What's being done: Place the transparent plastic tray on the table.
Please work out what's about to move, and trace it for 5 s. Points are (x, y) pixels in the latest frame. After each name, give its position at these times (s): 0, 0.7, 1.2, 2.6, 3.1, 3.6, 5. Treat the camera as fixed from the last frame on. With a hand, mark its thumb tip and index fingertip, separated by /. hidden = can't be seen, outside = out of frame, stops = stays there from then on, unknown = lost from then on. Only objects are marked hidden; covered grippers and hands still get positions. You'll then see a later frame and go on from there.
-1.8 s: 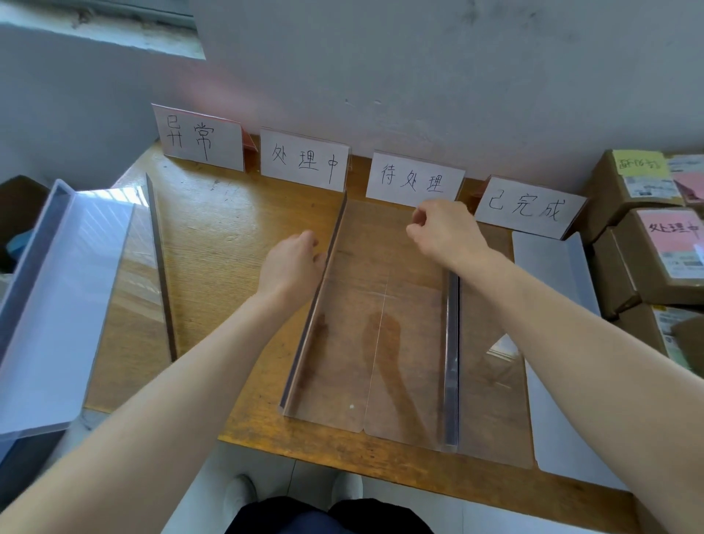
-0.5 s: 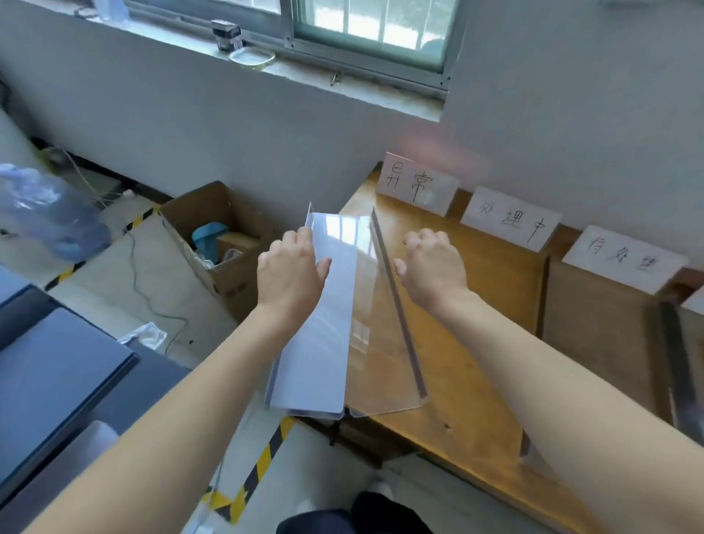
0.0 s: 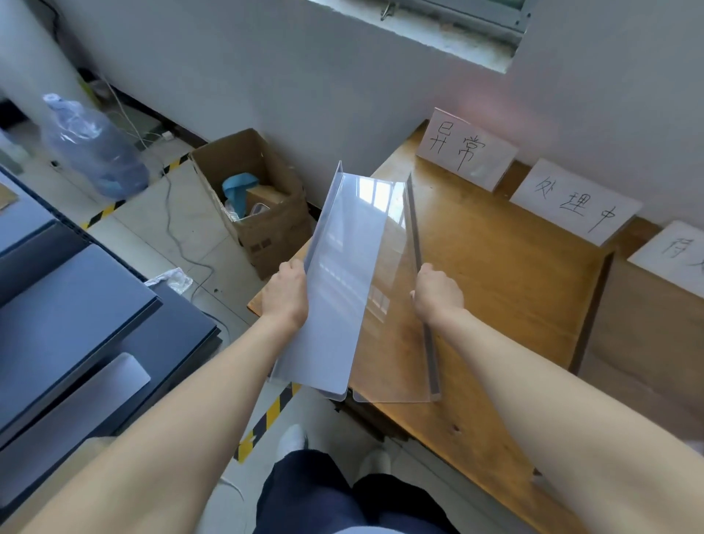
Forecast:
clear plastic tray divider: (396, 297) (414, 314) (488, 330) (534, 351) (531, 356) stops
clear plastic tray divider: (336, 286) (319, 284) (376, 269) (455, 308) (453, 308) (459, 314) (459, 314)
white plastic tray divider: (330, 292) (330, 292) (330, 292) (330, 292) (330, 292) (326, 284) (354, 236)
left hand: (296, 286)/(296, 273) (274, 260)/(286, 259) (338, 243)/(342, 248) (425, 291)/(431, 286) (428, 282)/(426, 275) (302, 251)/(304, 240) (341, 196)/(346, 194)
right hand: (423, 291)/(426, 280) (440, 302)/(436, 298) (530, 333)/(533, 326) (598, 309)/(592, 311) (557, 261)/(560, 254) (458, 220)/(465, 213) (472, 180)/(487, 178)

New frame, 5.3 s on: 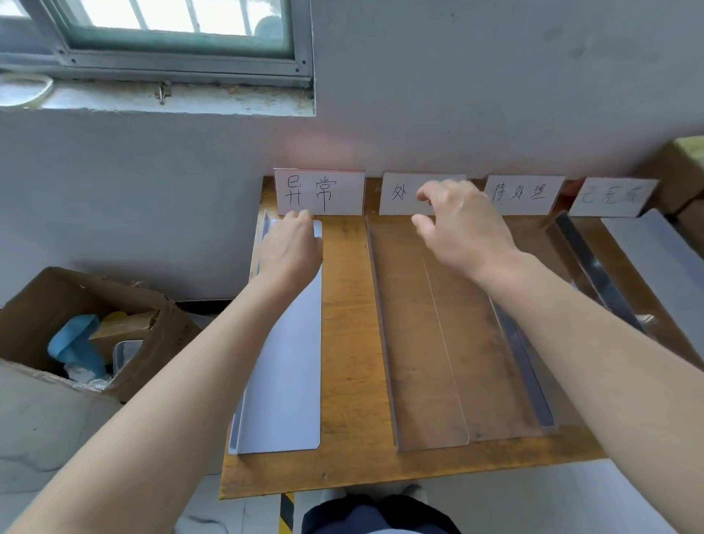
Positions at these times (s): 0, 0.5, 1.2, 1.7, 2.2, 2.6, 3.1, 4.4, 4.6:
clear plastic divider with dark strip: (561, 259) (561, 259) (561, 259) (561, 259) (561, 259) (561, 259) (561, 259) (561, 259) (580, 310)
left hand: (311, 230)/(305, 220) (393, 289)/(386, 281) (398, 302)/(396, 283) (639, 171)/(630, 141) (598, 178)/(586, 160) (476, 174)/(466, 159) (432, 179)/(422, 170) (633, 196)/(618, 182) (616, 227)/(604, 229)
right hand: (417, 209)/(422, 194) (501, 231)/(507, 217) (551, 260)/(555, 243) outside (662, 159)/(652, 143) (549, 168)/(541, 155) (511, 178)/(507, 165) (659, 182)/(653, 173) (646, 186)/(636, 175)

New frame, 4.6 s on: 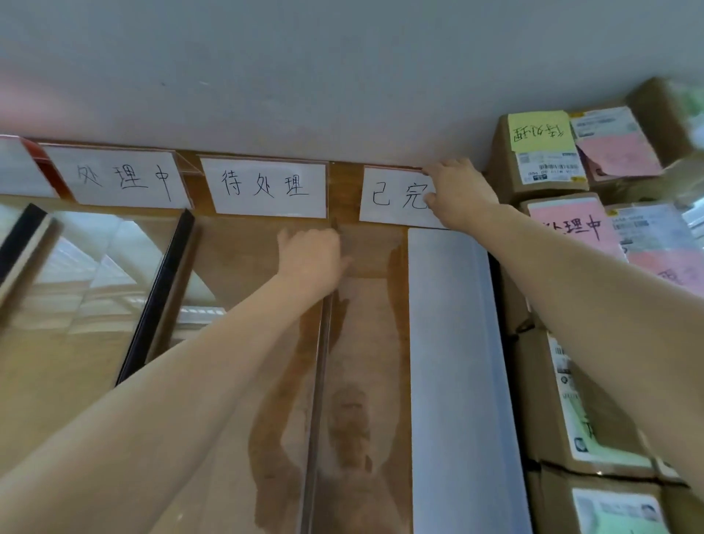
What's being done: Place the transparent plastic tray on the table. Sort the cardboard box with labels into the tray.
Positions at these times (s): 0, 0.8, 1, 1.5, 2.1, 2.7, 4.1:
left hand: (348, 254)/(326, 255) (341, 249)/(324, 256) (338, 217)/(318, 197) (138, 113)/(90, 50) unknown
right hand: (431, 190)/(431, 171) (422, 192)/(415, 162) (408, 175)/(404, 138) (201, 86)/outside unknown

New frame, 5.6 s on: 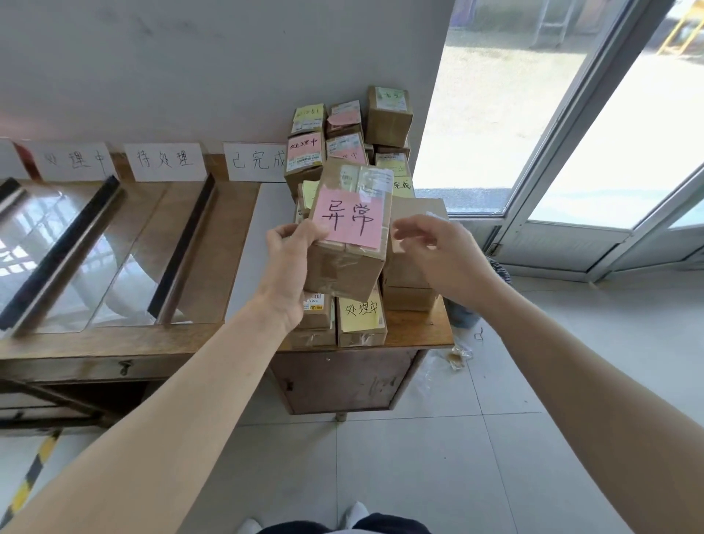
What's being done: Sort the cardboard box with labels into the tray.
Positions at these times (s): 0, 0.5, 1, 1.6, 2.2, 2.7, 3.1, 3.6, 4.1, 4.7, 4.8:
cardboard box with pink 异常 note: (350, 224) (347, 232) (364, 245) (359, 228) (237, 175) (62, 192) (1, 207) (20, 195) outside outside outside
cardboard box with green 处理中 note: (416, 226) (419, 237) (425, 238) (429, 218) (312, 164) (124, 173) (62, 181) (82, 148) outside outside outside
left hand: (326, 229)/(311, 228) (333, 245)/(319, 241) (360, 250)/(352, 246) (345, 247)/(338, 239) (183, 215)/(182, 185) outside outside outside outside outside outside
right hand: (408, 236)/(390, 221) (441, 241)/(437, 251) (444, 245)/(435, 246) (455, 224)/(454, 221) (341, 203)/(332, 183) (164, 211)/(164, 180) (112, 212)/(99, 188) (119, 172)/(115, 156) outside/(20, 137) outside outside

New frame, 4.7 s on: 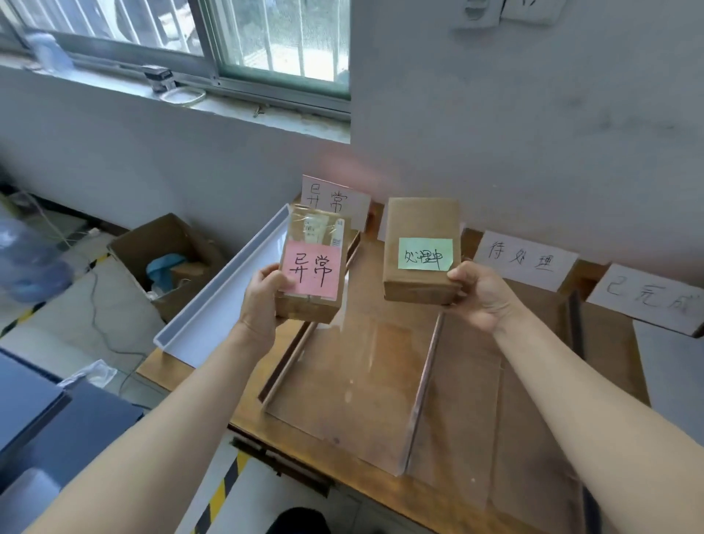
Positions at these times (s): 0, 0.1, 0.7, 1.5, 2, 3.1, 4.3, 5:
cardboard box with pink 异常 note: (313, 264) (296, 255) (301, 230) (293, 216) stops
cardboard box with green 处理中 note: (422, 249) (412, 245) (378, 239) (393, 266) (386, 262) hidden hidden (480, 290)
left hand: (296, 281)/(298, 269) (273, 267)/(277, 260) (269, 214)/(277, 212) (292, 204)/(292, 192) (329, 216)/(338, 212) (411, 212)/(427, 200) outside outside
right hand: (447, 279)/(437, 258) (431, 269)/(422, 251) (367, 244)/(374, 239) (383, 273)/(383, 261) (389, 269)/(389, 261) (457, 222)/(479, 195) unknown

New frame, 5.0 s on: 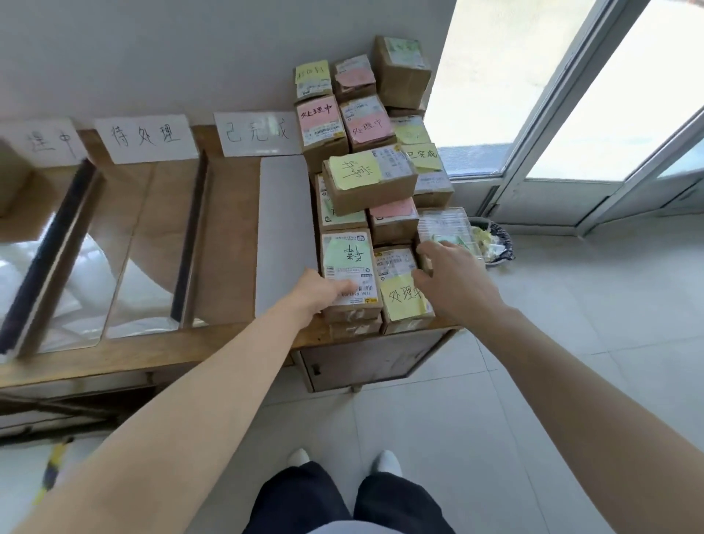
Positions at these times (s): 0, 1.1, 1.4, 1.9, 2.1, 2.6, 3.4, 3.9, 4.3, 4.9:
cardboard box with green 异常 note and shipping label: (350, 272) (279, 165) (274, 162) (283, 183) (287, 187) (288, 195) (289, 175) (219, 133) (123, 143) outside
cardboard box with yellow 异常 note: (370, 176) (368, 174) (365, 174) (377, 173) (382, 173) (373, 164) (378, 160) (311, 85) (211, 77) (35, 83)
left hand: (360, 284)/(340, 278) (277, 191)/(275, 180) (272, 188)/(272, 175) (281, 205)/(279, 190) (284, 208)/(284, 193) (284, 215)/(280, 197) (287, 197)/(281, 179) (225, 165)/(209, 146) (135, 173)/(118, 157) outside
right hand: (418, 265)/(420, 242) (362, 160)/(386, 188) (348, 164)/(389, 191) unknown

